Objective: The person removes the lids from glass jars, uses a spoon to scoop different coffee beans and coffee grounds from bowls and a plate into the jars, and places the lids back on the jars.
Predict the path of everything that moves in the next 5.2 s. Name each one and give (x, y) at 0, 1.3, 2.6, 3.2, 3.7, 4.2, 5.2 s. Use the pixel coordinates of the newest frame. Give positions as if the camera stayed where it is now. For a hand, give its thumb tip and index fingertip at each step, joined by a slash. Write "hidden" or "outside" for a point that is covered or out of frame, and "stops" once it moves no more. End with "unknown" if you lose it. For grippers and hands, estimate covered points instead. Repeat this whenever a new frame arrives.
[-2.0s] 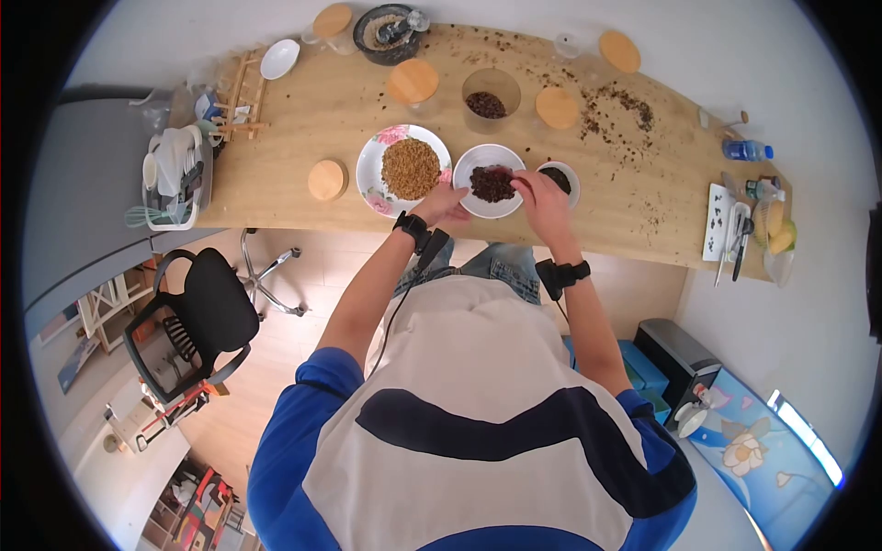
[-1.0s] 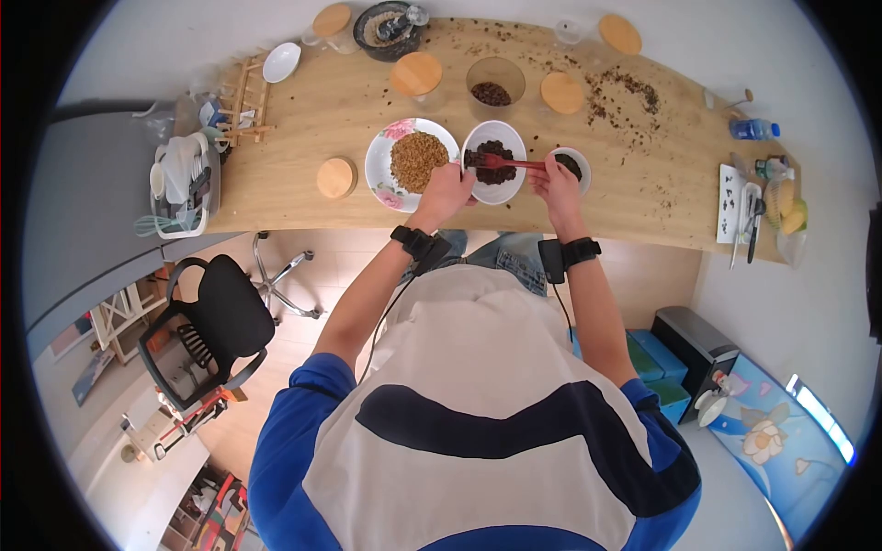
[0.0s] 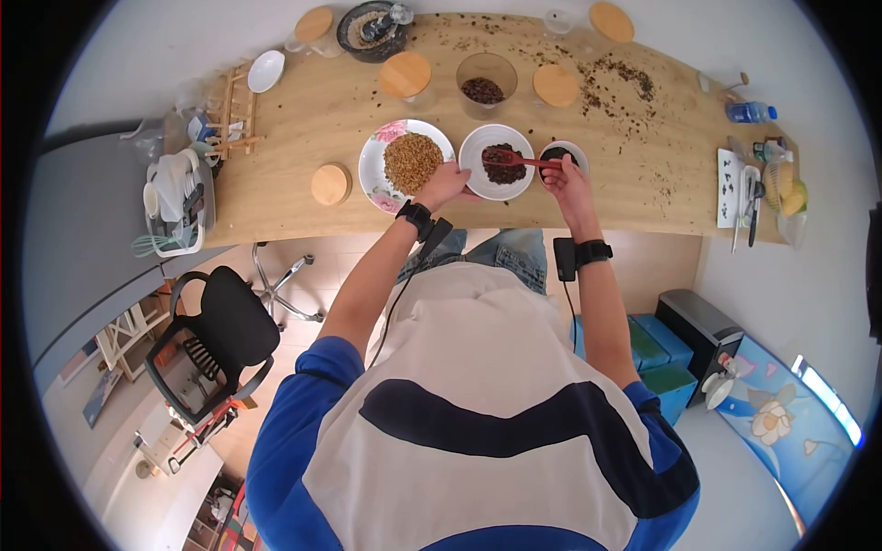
red-brown wooden scoop spoon: (526, 161) (520, 79) (546, 148) (513, 158) (520, 154) (532, 152) (529, 68)
left hand: (470, 172)/(477, 177) (419, 67)/(442, 57) (474, 178)/(479, 172) (470, 170)/(463, 179) (468, 173)/(471, 175) (466, 174)/(468, 178) (436, 52)/(459, 41)
right hand: (567, 155)/(550, 160) (573, 88)/(555, 91) (560, 150)/(562, 148) (543, 148)/(539, 156) (555, 146)/(548, 151) (572, 145)/(567, 150) (578, 71)/(573, 78)

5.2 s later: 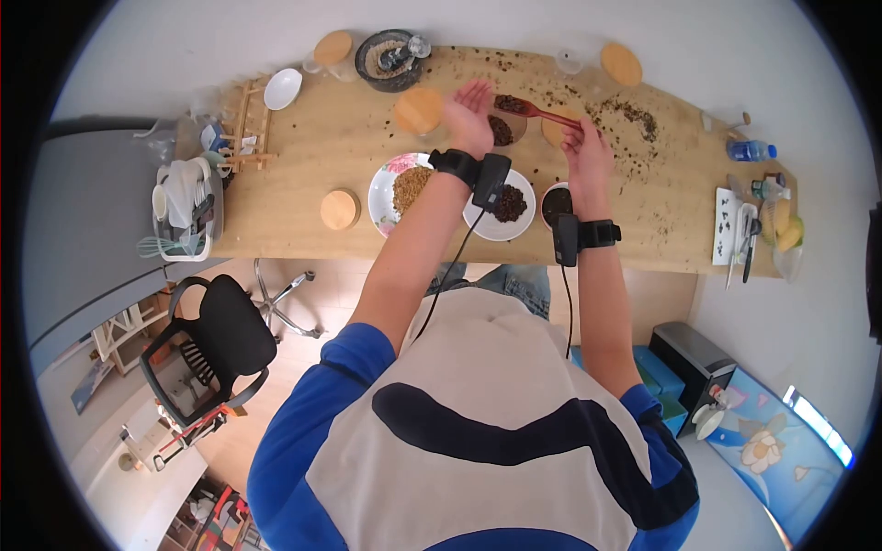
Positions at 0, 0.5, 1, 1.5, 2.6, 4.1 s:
red-brown wooden scoop spoon: (539, 113) (549, 120) (559, 174) (521, 199) (508, 213) (529, 193)
open glass jar of coffee beans: (504, 124) (501, 124) (490, 137) stops
left hand: (452, 90)/(474, 81) (507, 137)/(485, 87) (498, 161)/(480, 106) (460, 204)/(451, 210) (470, 221)/(462, 233) (464, 175)/(478, 189)
right hand: (586, 118)/(580, 125) (584, 125)/(578, 124) (596, 176)/(591, 176) (519, 205)/(523, 200) (542, 203)/(536, 211) (575, 188)/(565, 192)

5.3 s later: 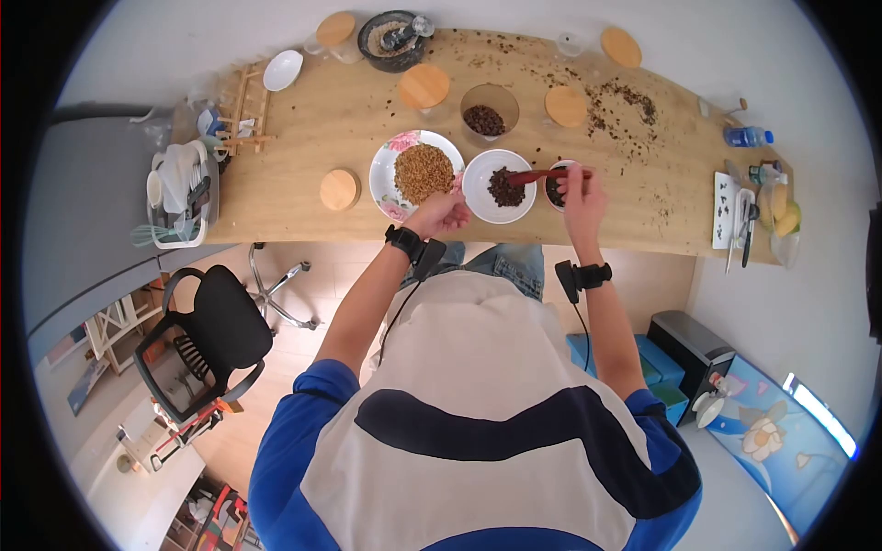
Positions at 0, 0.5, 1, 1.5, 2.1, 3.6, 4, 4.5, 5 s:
red-brown wooden scoop spoon: (543, 174) (525, 182) (522, 195) (512, 185) (538, 171) (532, 184) (510, 190) (519, 187) (527, 182)
left hand: (464, 191)/(466, 207) (479, 194)/(485, 192) (478, 197)/(474, 205) (475, 198)/(471, 204) (470, 198)/(472, 205) (472, 193)/(470, 200) (474, 194)/(466, 199) stops
right hand: (577, 168)/(571, 169) (528, 192)/(531, 186) (552, 184)/(547, 193) (550, 178)/(538, 185) (580, 175)/(566, 178) (550, 183)/(553, 181) (547, 184)/(538, 191) (556, 184)/(544, 188) (569, 182)/(555, 185)

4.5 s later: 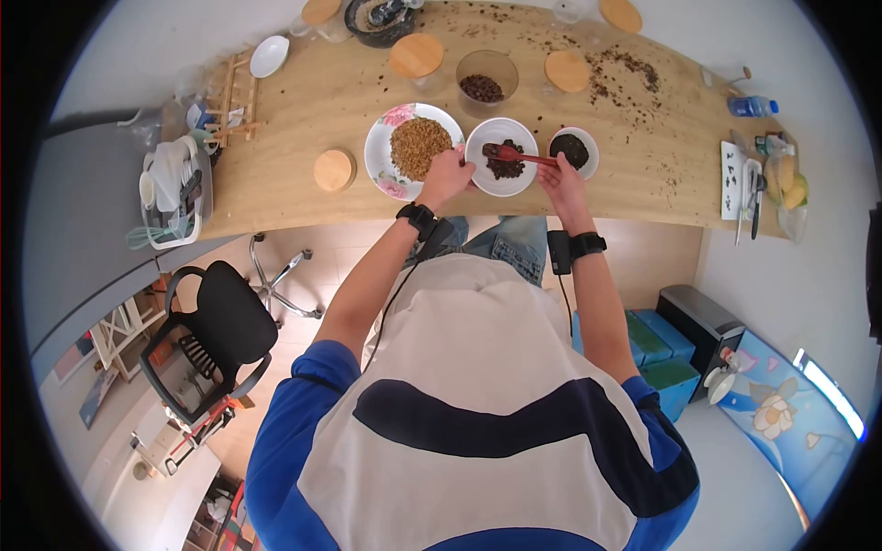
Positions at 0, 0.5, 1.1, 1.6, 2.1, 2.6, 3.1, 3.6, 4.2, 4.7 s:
red-brown wooden scoop spoon: (522, 157) (531, 151) (534, 82) (568, 124) (524, 151) (522, 163) (510, 154) (529, 149) (535, 82) (514, 142)
left hand: (471, 165)/(469, 168) (470, 146)/(465, 164) (469, 117)/(486, 116) (476, 169)/(475, 183) (480, 171)/(488, 163) (472, 168)/(471, 174) (471, 165)/(468, 175) (471, 168)/(478, 157) (475, 170)/(482, 164) (473, 169)/(480, 168)
right hand: (561, 153)/(549, 157) (575, 149)/(560, 154) (576, 93)/(562, 94) (610, 127)/(598, 127) (529, 164)/(531, 157) (553, 152)/(548, 162) (550, 149)/(539, 155) (572, 147)/(559, 151) (577, 96)/(564, 93) (525, 160)/(525, 150)

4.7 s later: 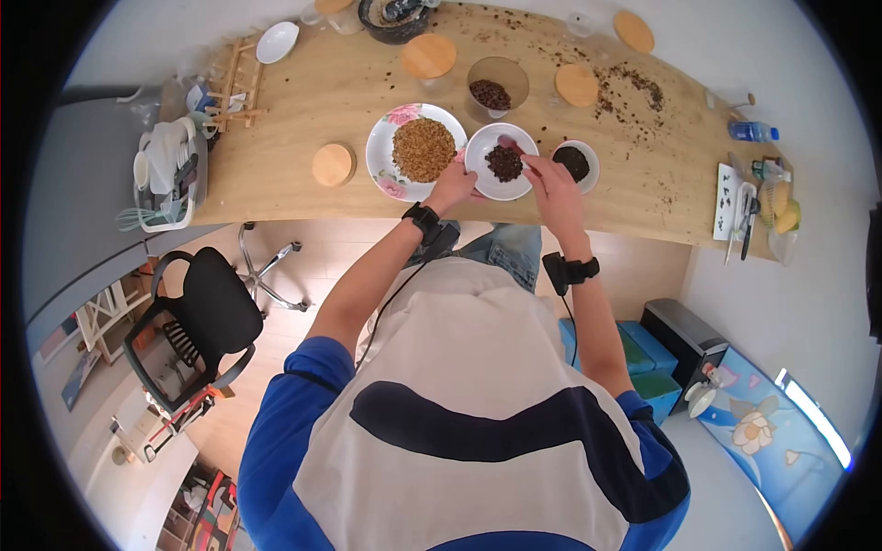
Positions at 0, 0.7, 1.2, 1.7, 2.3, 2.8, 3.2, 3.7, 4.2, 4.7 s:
red-brown wooden scoop spoon: (520, 152) (533, 167) (514, 160) (530, 161) (542, 87) (545, 143) (541, 155) (516, 167) (519, 163) (535, 148)
right hand: (529, 171)/(530, 161) (557, 161)/(555, 169) (554, 157)/(539, 164) (572, 162)/(558, 164) (574, 103)/(565, 98) (565, 158)/(565, 150) (550, 170)/(552, 162) (557, 158)/(545, 166) (558, 160)/(543, 164) (579, 152)/(563, 154)

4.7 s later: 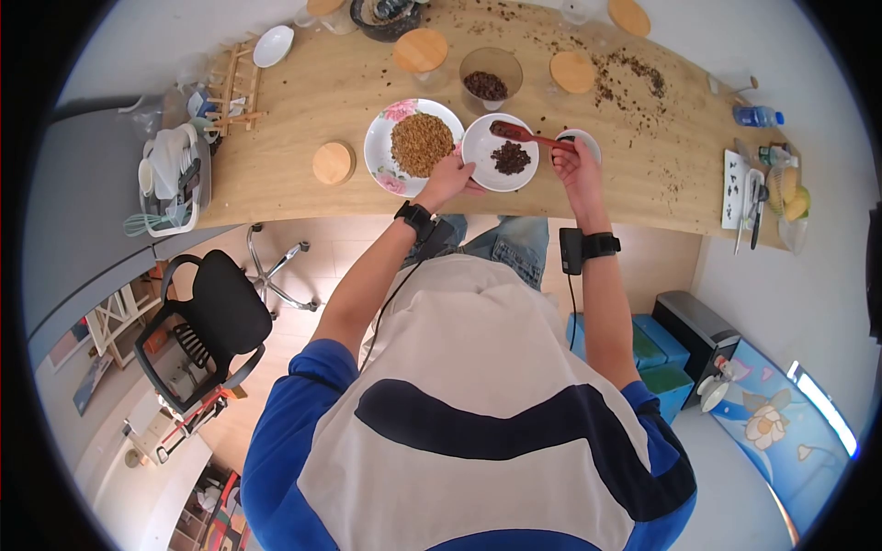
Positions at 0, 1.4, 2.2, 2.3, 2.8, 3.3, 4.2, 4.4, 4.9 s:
red-brown wooden scoop spoon: (533, 138) (530, 156) (515, 145) (518, 144) (544, 93) (561, 94) (515, 150) (519, 148) (533, 145)
right hand: (578, 140)/(562, 143) (547, 148)/(552, 152) (554, 142)/(542, 146) (558, 141)/(545, 145) (593, 105)/(576, 108) (605, 110)/(596, 105) (528, 168)/(529, 156) (529, 164)/(530, 154) (548, 147)/(553, 146)

